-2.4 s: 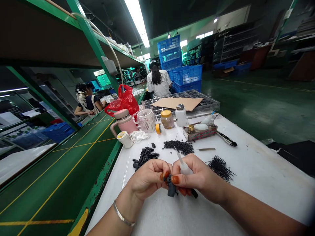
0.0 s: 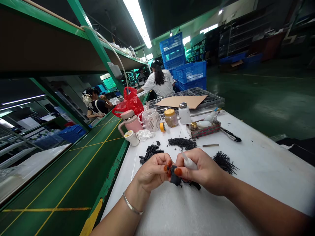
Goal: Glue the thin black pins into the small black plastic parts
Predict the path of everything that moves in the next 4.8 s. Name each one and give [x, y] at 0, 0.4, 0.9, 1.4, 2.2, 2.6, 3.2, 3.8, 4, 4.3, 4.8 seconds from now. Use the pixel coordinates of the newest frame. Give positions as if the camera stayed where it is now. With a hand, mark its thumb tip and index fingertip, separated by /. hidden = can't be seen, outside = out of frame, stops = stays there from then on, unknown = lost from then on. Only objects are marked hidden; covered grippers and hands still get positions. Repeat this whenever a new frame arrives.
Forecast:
white glue bottle with thin nozzle: [190, 164] [189, 165] [189, 165] [187, 163] [193, 147] [191, 148] [208, 151] [208, 151] [208, 153] [209, 147] [208, 134]
small black plastic part: [175, 176] [175, 176] [175, 177] [175, 176] [182, 154] hidden hidden hidden hidden hidden hidden
left hand: [170, 168]/[168, 165] [171, 168]/[168, 166] [170, 169]/[169, 167] [170, 169]/[169, 167] [157, 147]/[155, 142] [159, 154]/[159, 154] [160, 156]/[158, 153] [167, 161]/[165, 157] [166, 160]/[166, 156] [166, 159]/[164, 157] [166, 154]/[167, 150]
right hand: [175, 175]/[182, 177] [174, 176]/[182, 177] [174, 176]/[184, 178] [172, 174]/[183, 176] [182, 152]/[189, 158] [182, 153]/[190, 157] [213, 162]/[210, 160] [216, 162]/[213, 159] [217, 162]/[214, 160] [213, 156]/[211, 156] [195, 142]/[196, 144]

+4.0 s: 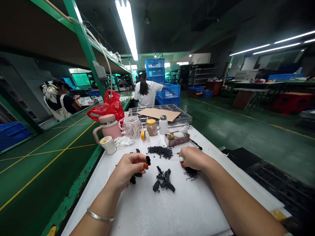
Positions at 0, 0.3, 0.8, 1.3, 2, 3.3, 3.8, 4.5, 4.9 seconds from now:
white glue bottle with thin nozzle: [181, 159] [182, 154] [183, 142] [167, 156] [164, 164] [169, 139] [171, 144] stops
left hand: [149, 165]/[148, 161] [149, 164]/[146, 162] [150, 159]/[150, 155] [150, 161]/[147, 160] [153, 162]/[149, 162] [152, 157]/[153, 157] [153, 163]/[155, 161] stops
right hand: [187, 166]/[185, 164] [185, 161]/[183, 161] [174, 148]/[174, 150] [153, 157]/[156, 159] [156, 159]/[155, 163] [168, 140]/[166, 136] [168, 143]/[168, 144] stops

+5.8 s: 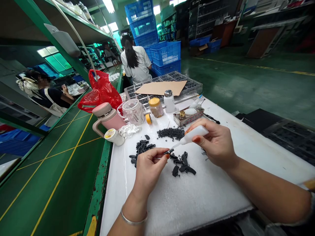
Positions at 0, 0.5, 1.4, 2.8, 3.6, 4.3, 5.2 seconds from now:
white glue bottle with thin nozzle: [194, 134] [192, 130] [183, 155] [195, 127] [193, 135] [193, 138] [190, 145]
small black plastic part: [169, 152] [167, 150] [172, 157] [183, 136] [181, 144] [180, 147] [178, 152]
left hand: [169, 154]/[170, 151] [167, 153]/[167, 149] [169, 155]/[169, 154] [165, 141]/[169, 141] [171, 144]/[167, 142] [169, 144]/[165, 141] [172, 144]/[169, 148]
right hand: [191, 137]/[189, 134] [180, 139]/[183, 130] [171, 154]/[175, 159] [182, 131]/[184, 135] [179, 143]/[183, 147] [178, 145]/[185, 150] [179, 147]/[188, 153]

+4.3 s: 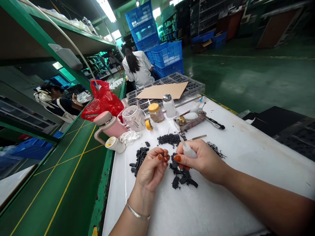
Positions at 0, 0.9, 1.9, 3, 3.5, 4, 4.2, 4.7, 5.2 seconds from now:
white glue bottle with thin nozzle: [188, 151] [187, 157] [185, 158] [183, 153] [182, 169] [184, 151] [190, 141] [197, 143] [193, 136]
small black plastic part: [175, 161] [174, 165] [174, 165] [174, 164] [176, 175] hidden hidden hidden hidden
small black plastic part: hidden hidden hidden hidden hidden [146, 148] [146, 148] [140, 140] [143, 142]
left hand: [164, 156]/[162, 152] [167, 156]/[165, 159] [170, 158]/[167, 159] [170, 157]/[169, 151] [138, 143]/[138, 143] [148, 149]/[151, 144] [149, 149]/[151, 146] [140, 144]/[138, 137] [142, 146]/[140, 138]
right hand: [172, 160]/[181, 164] [175, 160]/[185, 167] [175, 162]/[185, 167] [173, 161]/[182, 165] [180, 182]/[188, 179] [174, 157]/[187, 160] [180, 145]/[191, 148] [204, 149]/[201, 150] [193, 140]/[189, 141]

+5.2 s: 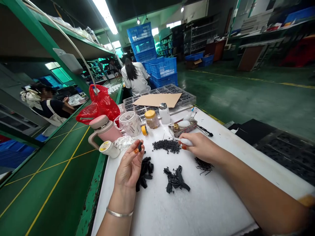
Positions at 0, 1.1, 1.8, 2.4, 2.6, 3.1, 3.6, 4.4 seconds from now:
white glue bottle with thin nozzle: [186, 142] [179, 154] [187, 156] [177, 169] [176, 170] [175, 165] [188, 144] [191, 143]
small black plastic part: [140, 146] hidden [165, 161] [167, 159] [166, 158] [165, 157] [162, 153] [158, 155]
thin black pin: [176, 140] hidden [169, 160] hidden hidden hidden hidden hidden
left hand: [138, 150]/[137, 142] [177, 167]/[182, 164] [167, 162]/[165, 155] [169, 162]/[168, 154] [169, 162]/[168, 154] [168, 160]/[166, 151] [163, 155]/[162, 153] [159, 159]/[160, 155]
right hand: [186, 145]/[182, 146] [166, 166]/[170, 164] [172, 157]/[175, 159] [176, 162]/[172, 166] [176, 164]/[172, 168] [176, 160]/[170, 164] [176, 147]/[175, 141] [186, 146]/[185, 141]

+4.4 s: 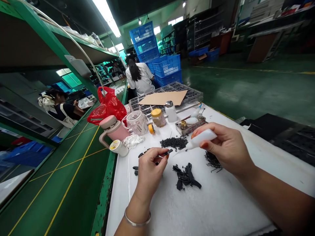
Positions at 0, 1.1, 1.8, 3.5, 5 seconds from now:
white glue bottle with thin nozzle: [202, 138] [196, 141] [197, 141] [190, 145] [196, 137]
small black plastic part: [167, 152] [167, 157] [167, 156] [181, 155] [189, 148]
right hand: [196, 141]/[195, 137] [190, 144]/[192, 141] [191, 144]/[192, 141] [181, 153]/[181, 151] [183, 142]/[189, 145]

